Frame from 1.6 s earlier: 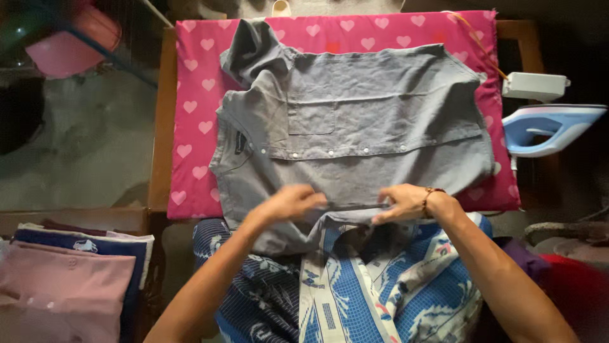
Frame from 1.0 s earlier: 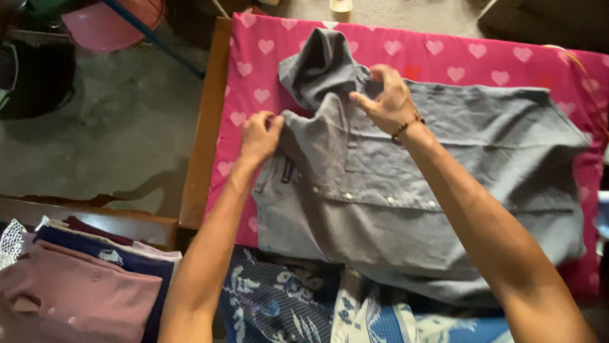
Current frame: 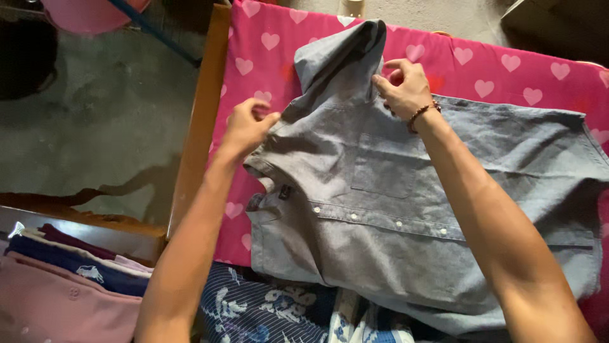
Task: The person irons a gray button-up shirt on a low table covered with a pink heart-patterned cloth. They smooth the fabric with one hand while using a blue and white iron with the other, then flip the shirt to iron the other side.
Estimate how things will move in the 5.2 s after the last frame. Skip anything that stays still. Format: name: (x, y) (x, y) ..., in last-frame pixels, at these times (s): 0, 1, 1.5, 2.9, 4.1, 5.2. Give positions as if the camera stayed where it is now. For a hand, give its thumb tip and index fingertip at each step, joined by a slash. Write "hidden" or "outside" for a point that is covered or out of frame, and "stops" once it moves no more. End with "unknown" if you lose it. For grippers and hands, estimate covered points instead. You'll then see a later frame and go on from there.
blue and white iron: outside outside outside outside outside (461, 196)
left hand: (276, 116)/(267, 107) (264, 153)/(257, 133) (252, 174)/(242, 160) (497, 267)/(509, 234) (603, 295)/outside (425, 183)/(415, 143)
right hand: (376, 79)/(384, 71) (304, 179)/(307, 164) (283, 229)/(281, 220) (583, 257)/(607, 256) outside (492, 197)/(501, 177)

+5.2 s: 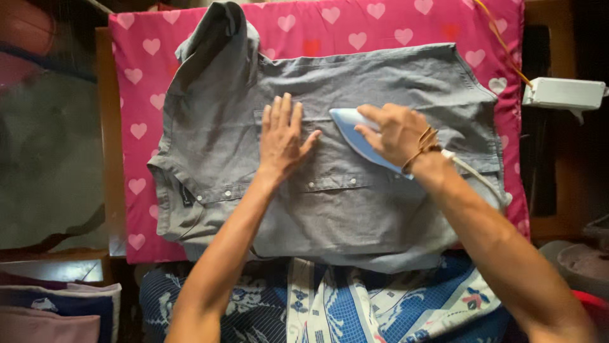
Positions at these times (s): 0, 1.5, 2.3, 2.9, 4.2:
blue and white iron: (373, 139) (314, 111) (308, 143) (319, 143) (415, 136)
left hand: (320, 134)/(297, 100) (263, 131)/(241, 94) (242, 127)/(234, 99) (224, 149)/(209, 126) (322, 144)/(305, 115)
right hand: (360, 127)/(363, 107) (273, 94)/(285, 82) (267, 140)/(272, 121) (269, 155)/(269, 138) (398, 144)/(403, 122)

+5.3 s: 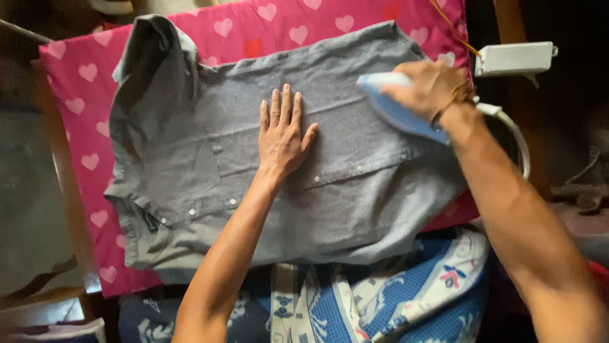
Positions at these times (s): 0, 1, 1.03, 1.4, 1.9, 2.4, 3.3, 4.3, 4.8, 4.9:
blue and white iron: (407, 107) (305, 90) (305, 92) (262, 94) (256, 103) (245, 108) (347, 107) (409, 80) (434, 100) (416, 114)
left hand: (315, 127)/(295, 94) (242, 125)/(218, 99) (238, 125)/(214, 98) (227, 124)/(205, 99) (219, 120)/(197, 97) (220, 119)/(198, 94) (296, 99)/(273, 68) (362, 107)/(344, 70) (354, 111)/(337, 75) (349, 113)/(333, 79)
right hand: (382, 91)/(395, 77) (279, 70)/(302, 63) (278, 76)/(299, 69) (240, 86)/(259, 70) (234, 98)/(253, 84) (224, 102)/(241, 87) (327, 95)/(341, 82) (389, 58)/(410, 41) (411, 88)/(426, 70) (397, 119)/(403, 94)

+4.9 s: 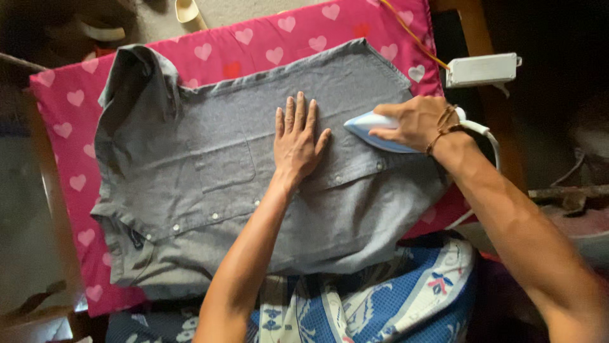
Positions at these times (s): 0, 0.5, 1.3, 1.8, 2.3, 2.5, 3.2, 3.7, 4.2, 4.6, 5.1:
blue and white iron: (392, 129) (368, 135) (289, 168) (284, 170) (342, 142) (319, 150) (360, 136) (383, 134) (418, 114) (400, 91) (273, 123)
left hand: (329, 131)/(311, 100) (283, 164)/(263, 134) (239, 170)/(230, 147) (231, 168)/(223, 145) (251, 165)/(231, 143) (265, 147)/(251, 125) (300, 139)/(283, 114) (323, 140)/(300, 114) (333, 136)/(311, 108) (312, 150)/(292, 121) (227, 166)/(199, 141)
right hand: (375, 135)/(379, 111) (346, 138)/(355, 116) (262, 178)/(276, 162) (257, 186)/(265, 163) (317, 149)/(327, 125) (293, 163)/(309, 147) (338, 137)/(349, 119) (361, 128)/(375, 114) (396, 90)/(414, 87) (378, 66)/(402, 59) (250, 120)/(272, 109)

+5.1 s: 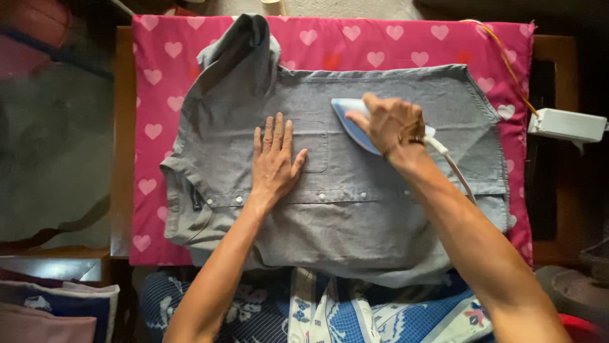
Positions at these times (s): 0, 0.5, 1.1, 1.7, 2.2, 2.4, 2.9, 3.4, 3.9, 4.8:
gray button-up shirt: (333, 170) (333, 170) (349, 162) (343, 161) (341, 168) (339, 163) (338, 164) (331, 161) (338, 160) (336, 157)
blue and white iron: (368, 124) (321, 123) (289, 134) (242, 130) (217, 146) (216, 153) (209, 154) (208, 129) (227, 119) (230, 163)
left hand: (305, 153)/(287, 121) (293, 154)/(273, 125) (191, 149)/(187, 152) (188, 151)/(184, 155) (190, 149)/(187, 153) (188, 151)/(184, 156) (183, 149)/(183, 155) (178, 147)/(179, 153) (183, 148)/(185, 155) (183, 148)/(182, 156)
right hand: (347, 116)/(371, 111) (301, 119)/(325, 110) (269, 132)/(287, 118) (217, 127)/(236, 114) (193, 147)/(212, 133) (191, 158)/(206, 141) (186, 157)/(200, 141) (184, 131)/(195, 111) (205, 120)/(218, 104) (207, 167)/(222, 151)

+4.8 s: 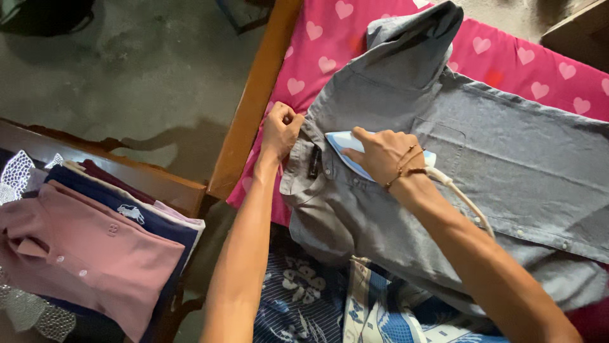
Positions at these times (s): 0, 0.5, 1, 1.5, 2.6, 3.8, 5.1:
gray button-up shirt: (452, 185) (443, 193) (450, 198) (450, 198) (450, 198) (450, 198) (460, 196)
blue and white iron: (366, 155) (400, 158) (465, 172) (455, 163) (491, 166) outside outside
left hand: (302, 117)/(295, 124) (299, 118)/(288, 124) (400, 156)/(395, 124) (394, 160)/(391, 124) (437, 165)/(418, 125) outside (433, 287)/(453, 249)
right hand: (343, 151)/(359, 139) (373, 153)/(390, 138) (441, 160)/(462, 151) (430, 151)/(452, 145) (474, 148)/(497, 147) outside (490, 321)/(496, 299)

